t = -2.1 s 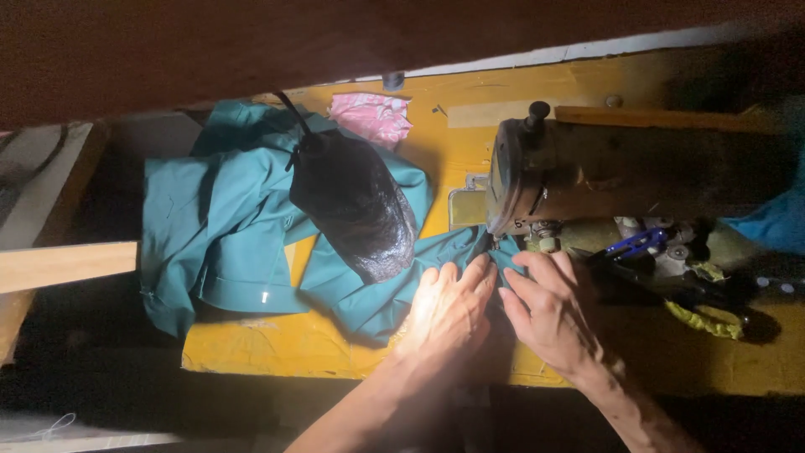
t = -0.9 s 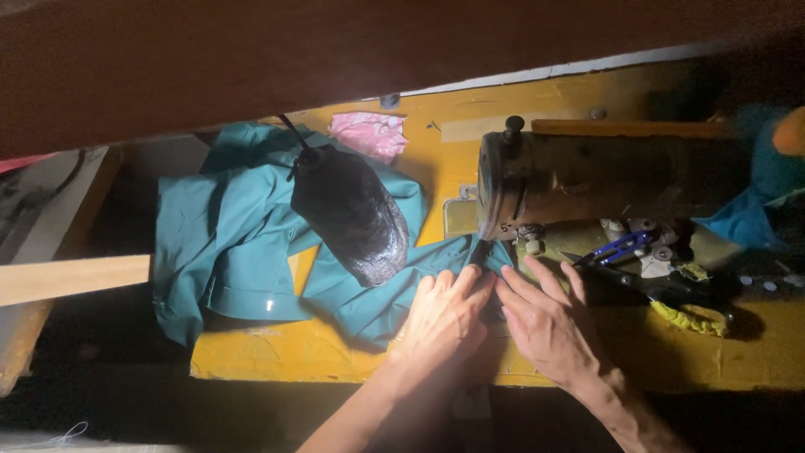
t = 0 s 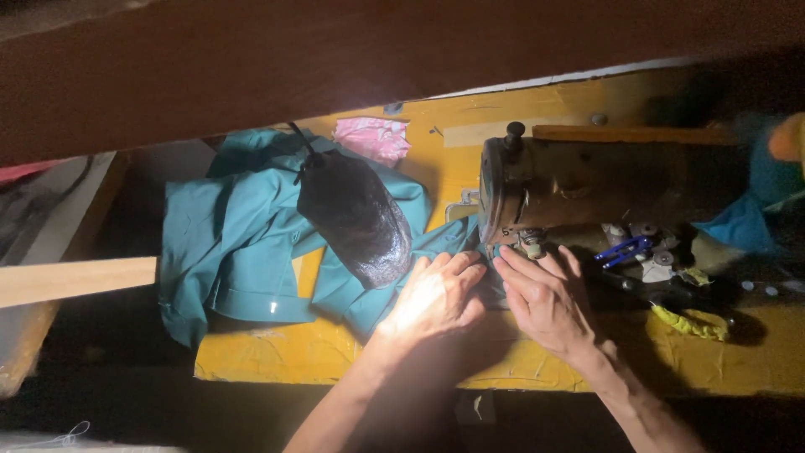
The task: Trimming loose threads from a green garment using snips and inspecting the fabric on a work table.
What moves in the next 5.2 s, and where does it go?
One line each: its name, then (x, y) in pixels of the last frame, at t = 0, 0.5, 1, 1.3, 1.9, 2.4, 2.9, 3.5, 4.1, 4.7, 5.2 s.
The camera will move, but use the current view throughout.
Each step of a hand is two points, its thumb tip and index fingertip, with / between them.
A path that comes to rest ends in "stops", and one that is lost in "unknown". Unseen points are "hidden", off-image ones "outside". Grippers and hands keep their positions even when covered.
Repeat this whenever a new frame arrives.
left hand: (475, 303)/(479, 274) (424, 316)/(416, 280) (379, 280)/(376, 264) (489, 344)/(513, 318) (470, 315)/(484, 306) (484, 326)/(473, 324) (472, 308)/(487, 292) (481, 322)/(493, 289) (459, 300)/(486, 274) (464, 310)/(464, 305) (466, 292)/(483, 281)
right hand: (509, 286)/(497, 267) (494, 319)/(514, 311) (488, 334)/(506, 340) (499, 328)/(510, 336) (502, 289)/(499, 277) (517, 327)/(494, 294) (514, 317)/(497, 313) (529, 310)/(500, 291) (519, 294)/(495, 278) (507, 309)/(501, 314) (506, 314)/(493, 313)

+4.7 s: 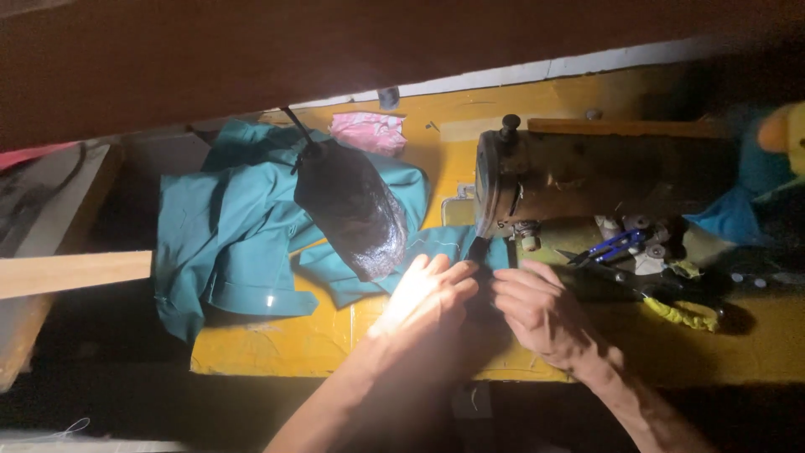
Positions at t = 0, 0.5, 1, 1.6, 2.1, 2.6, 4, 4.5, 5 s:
left hand: (461, 304)/(461, 298) (463, 285)/(480, 274) (456, 297)/(480, 276) (450, 277)/(479, 266) (456, 310)/(475, 286) (456, 306)/(475, 286) (449, 297)/(463, 274) (469, 290)/(474, 267) (400, 292)/(393, 284)
right hand: (504, 302)/(497, 307) (502, 307)/(489, 306) (507, 302)/(489, 302) (506, 291)/(491, 287) stops

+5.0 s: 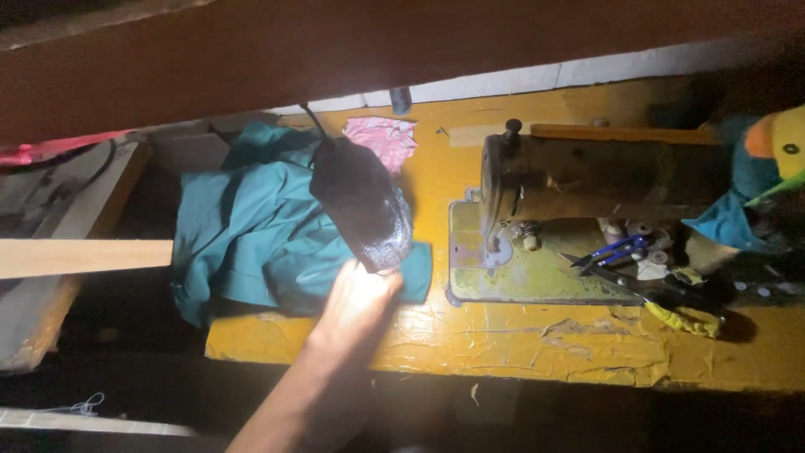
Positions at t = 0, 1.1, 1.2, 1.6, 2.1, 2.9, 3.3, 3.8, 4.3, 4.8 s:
teal green garment: (294, 224) (290, 245) (290, 244) (287, 243) (285, 245) (290, 249) (283, 256) (276, 263) (275, 261) (279, 255)
blue thread snips: (614, 252) (497, 315) (472, 323) (447, 324) (447, 325) (441, 332) (438, 338) (432, 348) (421, 327) (441, 336)
left hand: (406, 284)/(399, 276) (392, 371)/(402, 349) (391, 371)/(402, 349) (392, 372)/(401, 350) (393, 340)/(393, 324) (376, 316)/(376, 318) (311, 336)/(318, 338) (345, 333)/(351, 335) (313, 328)/(320, 329) (299, 329)/(305, 330)

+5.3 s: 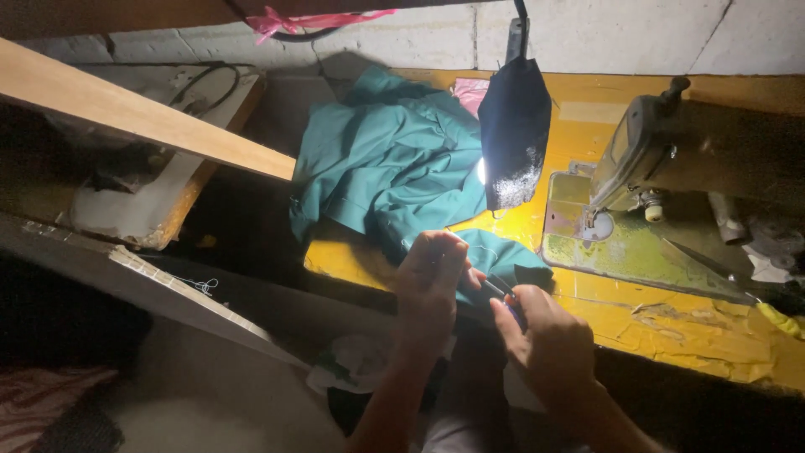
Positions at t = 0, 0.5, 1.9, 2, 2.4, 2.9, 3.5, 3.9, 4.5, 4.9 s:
blue thread snips: (506, 299) (552, 266) (535, 288) (529, 285) (559, 331) (565, 305) (571, 279) (574, 264) (580, 272) (584, 272)
left hand: (461, 246)/(462, 258) (533, 304)/(490, 267) (489, 265)/(494, 260) (492, 266)/(497, 261) (466, 270)/(465, 245) (371, 261)/(373, 264) (514, 284)/(504, 275) (476, 298)/(474, 301) (409, 394)/(410, 396) (439, 308)/(433, 335)
right hand: (494, 308)/(512, 309) (535, 275)/(538, 246) (515, 283)/(525, 301) (518, 283)/(523, 301) (541, 336)/(536, 306) (594, 337)/(583, 353) (568, 283)/(564, 285) (569, 284)/(572, 286) (558, 285)/(557, 289) (581, 281)/(578, 288)

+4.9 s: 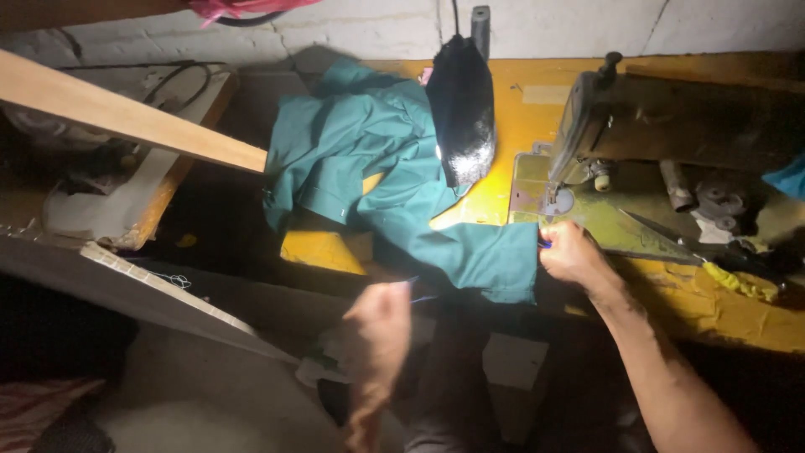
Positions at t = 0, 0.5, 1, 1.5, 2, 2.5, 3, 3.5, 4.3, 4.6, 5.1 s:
blue thread snips: (545, 245) (581, 263) (592, 265) (605, 268) (565, 266) (548, 258) (545, 258) (534, 271) (500, 252) (653, 228) (547, 268)
left hand: (405, 285)/(400, 311) (479, 306)/(480, 272) (486, 304)/(479, 276) (516, 293)/(517, 294) (508, 249)/(503, 253) (511, 244)/(494, 255) (501, 250)/(486, 250) (494, 247)/(483, 251) (490, 277)/(491, 282) (483, 265)/(481, 262) (480, 256)/(483, 253)
right hand: (542, 255)/(540, 261) (556, 258)/(557, 283) (627, 345)/(650, 382) (567, 264)/(579, 286) (537, 264)/(551, 282) (523, 260)/(518, 256) (522, 257)/(527, 257) (505, 269)/(520, 255) (479, 253)/(485, 268) (635, 226)/(647, 263) (526, 275)/(526, 271)

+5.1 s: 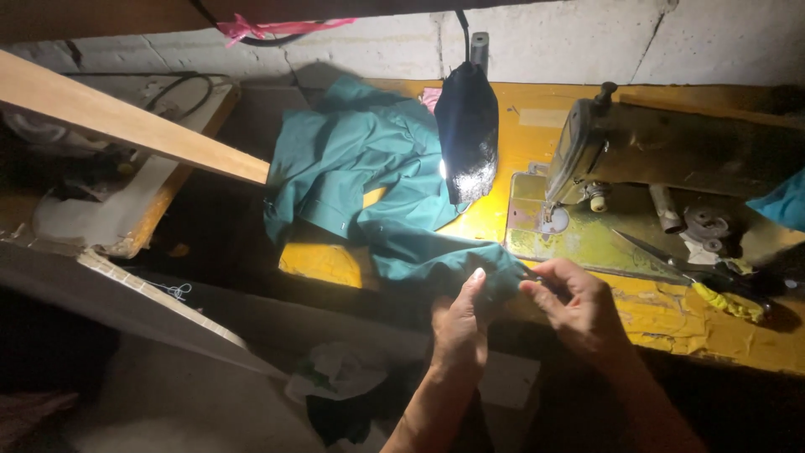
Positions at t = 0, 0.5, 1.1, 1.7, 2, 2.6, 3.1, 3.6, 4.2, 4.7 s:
blue thread snips: (546, 283) (551, 290) (529, 236) (494, 275) (472, 306) (474, 305) (516, 260) (517, 247) (542, 259) hidden
left hand: (481, 270)/(484, 268) (489, 293)/(492, 285) (461, 270)/(477, 243) (450, 237)/(457, 225) (447, 234)/(451, 223) (454, 252)/(457, 216) (478, 234)/(481, 263) (482, 288)/(493, 273) (487, 271)/(491, 259) (487, 254)/(494, 260)
right hand: (525, 290)/(526, 286) (526, 301)/(528, 261) (515, 248)/(514, 238) (479, 276)/(477, 262) (480, 293)/(468, 288) (472, 297)/(469, 294) (487, 262)/(491, 242) (491, 250)/(485, 249) (513, 256)/(509, 260) (498, 261)/(499, 265)

